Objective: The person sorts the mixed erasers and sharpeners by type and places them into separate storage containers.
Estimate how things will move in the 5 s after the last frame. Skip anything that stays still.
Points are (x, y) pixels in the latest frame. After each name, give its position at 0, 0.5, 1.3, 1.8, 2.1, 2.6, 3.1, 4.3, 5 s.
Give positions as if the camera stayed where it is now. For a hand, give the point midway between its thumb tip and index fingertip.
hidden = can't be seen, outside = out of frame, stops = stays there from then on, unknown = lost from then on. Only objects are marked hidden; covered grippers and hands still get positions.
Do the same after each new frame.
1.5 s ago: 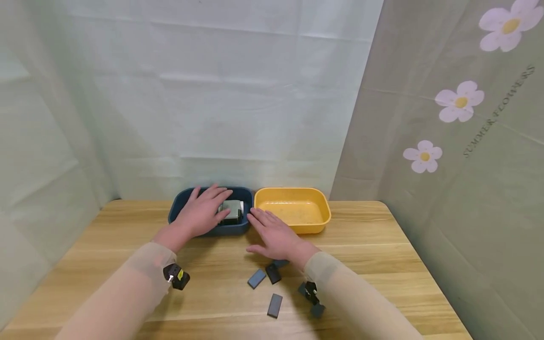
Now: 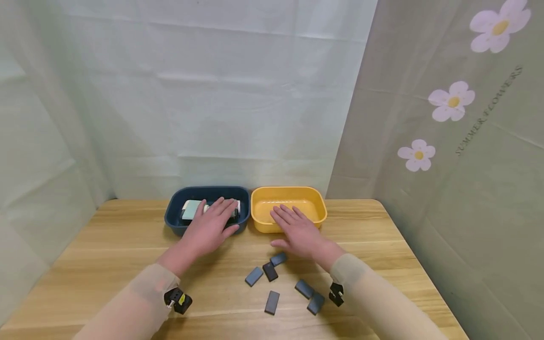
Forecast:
blue-gray eraser: (254, 276) (254, 276) (254, 276) (254, 276) (254, 276) (254, 276) (254, 276) (254, 275) (256, 236)
left hand: (228, 215) (233, 226) (243, 251) (249, 268) (249, 271) (248, 275) (250, 275) (246, 277) (248, 237)
right hand: (262, 228) (285, 224) (307, 225) stops

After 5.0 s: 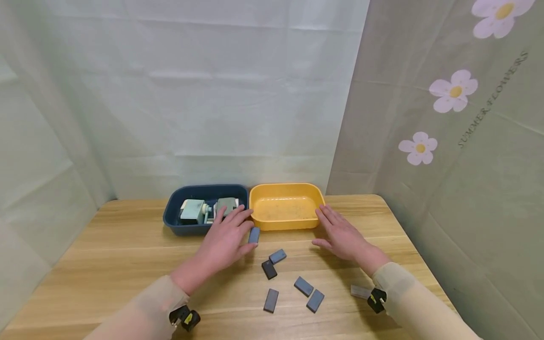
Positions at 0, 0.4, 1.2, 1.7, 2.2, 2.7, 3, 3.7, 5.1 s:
blue-gray eraser: (254, 235) (259, 221) (264, 205) (265, 204) (267, 214) stops
left hand: (246, 236) (249, 222) (255, 206) (255, 204) (256, 203) (253, 204) (251, 207) (249, 226) (254, 258)

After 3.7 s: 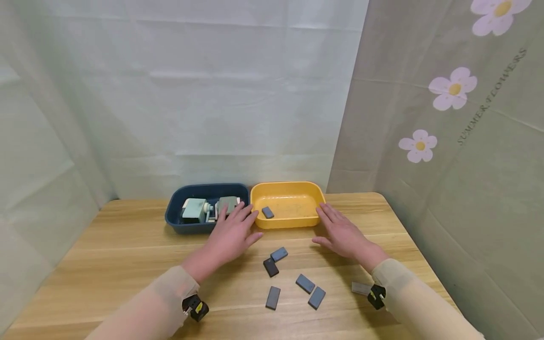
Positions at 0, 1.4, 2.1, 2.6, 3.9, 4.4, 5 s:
left hand: (251, 224) (256, 256) (263, 279) (266, 292) (265, 302) (264, 302) (263, 291)

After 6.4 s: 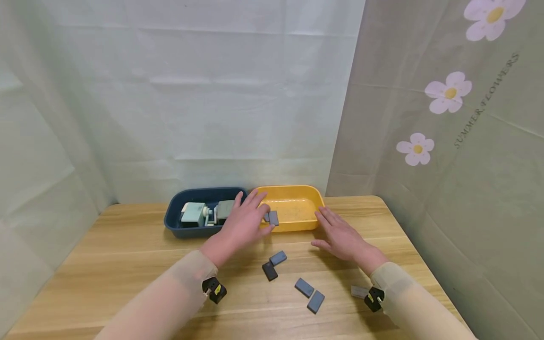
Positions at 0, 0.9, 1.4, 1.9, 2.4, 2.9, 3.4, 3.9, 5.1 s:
gray eraser: (274, 218) (273, 206) (274, 206) (275, 206) (281, 203) stops
left hand: (262, 221) (262, 207) (262, 208) (264, 207) (261, 201) (256, 204) (253, 213) (256, 226) (258, 265)

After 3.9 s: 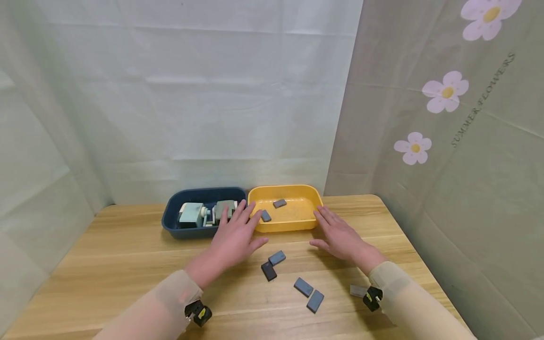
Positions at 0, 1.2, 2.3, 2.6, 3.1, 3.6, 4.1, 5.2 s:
black eraser: (269, 271) (269, 271) (269, 271) (269, 271) (269, 270) (269, 270) (268, 266) (267, 223)
left hand: (255, 226) (257, 265) (260, 274) (260, 273) (261, 271) (260, 272) (259, 266) (256, 224)

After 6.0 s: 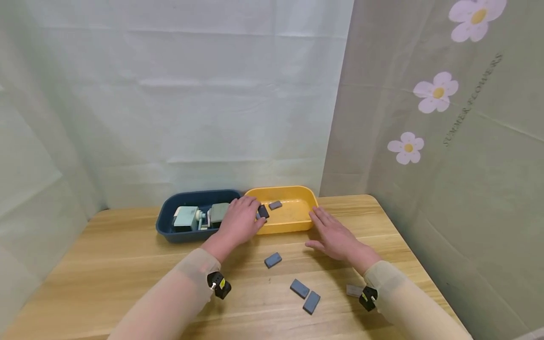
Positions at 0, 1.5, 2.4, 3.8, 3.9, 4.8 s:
black eraser: (264, 212) (255, 220) stops
left hand: (253, 212) (252, 212) (244, 221) stops
right hand: (300, 228) (300, 228) (300, 228) (304, 225) (307, 224) (328, 239)

